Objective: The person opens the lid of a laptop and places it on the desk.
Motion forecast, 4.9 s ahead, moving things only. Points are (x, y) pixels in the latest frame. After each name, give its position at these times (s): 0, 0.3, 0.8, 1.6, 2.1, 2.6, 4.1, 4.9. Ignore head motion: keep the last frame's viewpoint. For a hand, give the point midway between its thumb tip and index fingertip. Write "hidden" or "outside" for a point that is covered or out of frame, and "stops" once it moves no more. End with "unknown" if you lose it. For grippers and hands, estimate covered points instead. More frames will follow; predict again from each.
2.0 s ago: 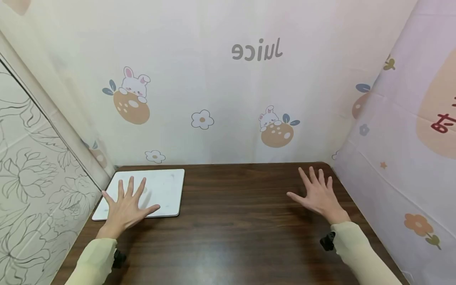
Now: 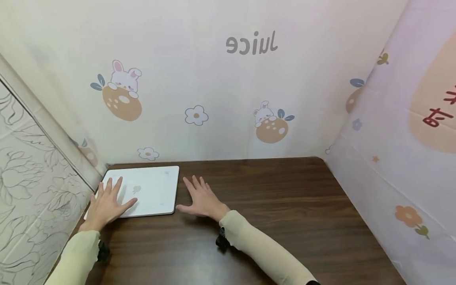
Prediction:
white laptop: (137, 191) (137, 191) (137, 191) (136, 192) (138, 192) (142, 193) (147, 193) (151, 194)
left hand: (133, 189) (129, 189) (125, 189) (124, 193) (129, 195) (135, 197) (140, 196) unknown
right hand: (186, 193) (180, 193) (175, 194) (167, 199) (166, 200) (166, 200) (168, 200) (172, 201)

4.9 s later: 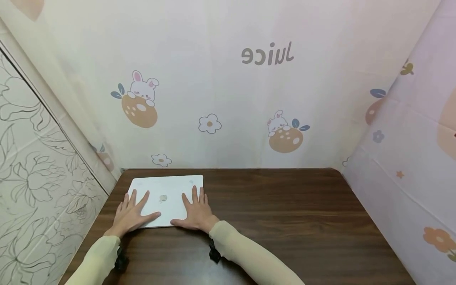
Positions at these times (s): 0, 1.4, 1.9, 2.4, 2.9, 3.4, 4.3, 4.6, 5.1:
white laptop: (163, 200) (177, 204) (180, 204) (185, 204) (189, 205) (193, 206) (200, 206) (202, 206) (205, 207)

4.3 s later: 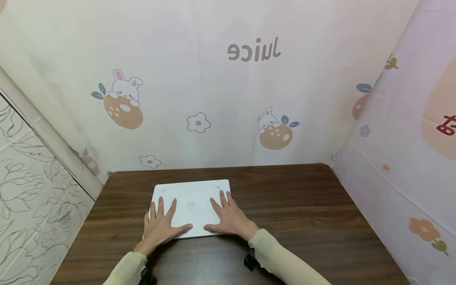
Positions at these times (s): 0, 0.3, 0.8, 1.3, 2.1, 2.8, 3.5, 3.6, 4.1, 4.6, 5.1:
white laptop: (190, 207) (192, 208) (196, 208) (199, 208) (199, 208) (203, 208) hidden hidden hidden hidden hidden

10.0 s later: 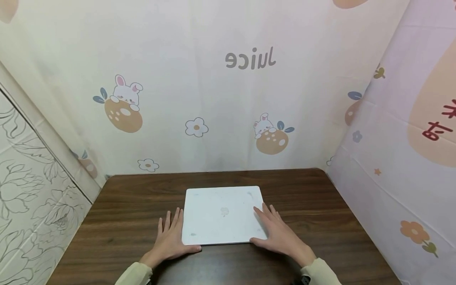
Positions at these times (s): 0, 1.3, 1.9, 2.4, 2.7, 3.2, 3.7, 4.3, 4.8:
right hand: (258, 225) (230, 231) (229, 235) (230, 236) (231, 236) (231, 234) (230, 234) (229, 231) (229, 228)

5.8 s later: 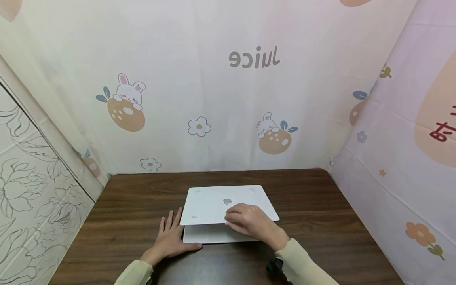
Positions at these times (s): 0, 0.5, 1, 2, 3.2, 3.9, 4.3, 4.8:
right hand: (232, 224) (232, 220) (232, 217) (232, 207) (232, 202) (232, 199) (232, 199) (232, 193)

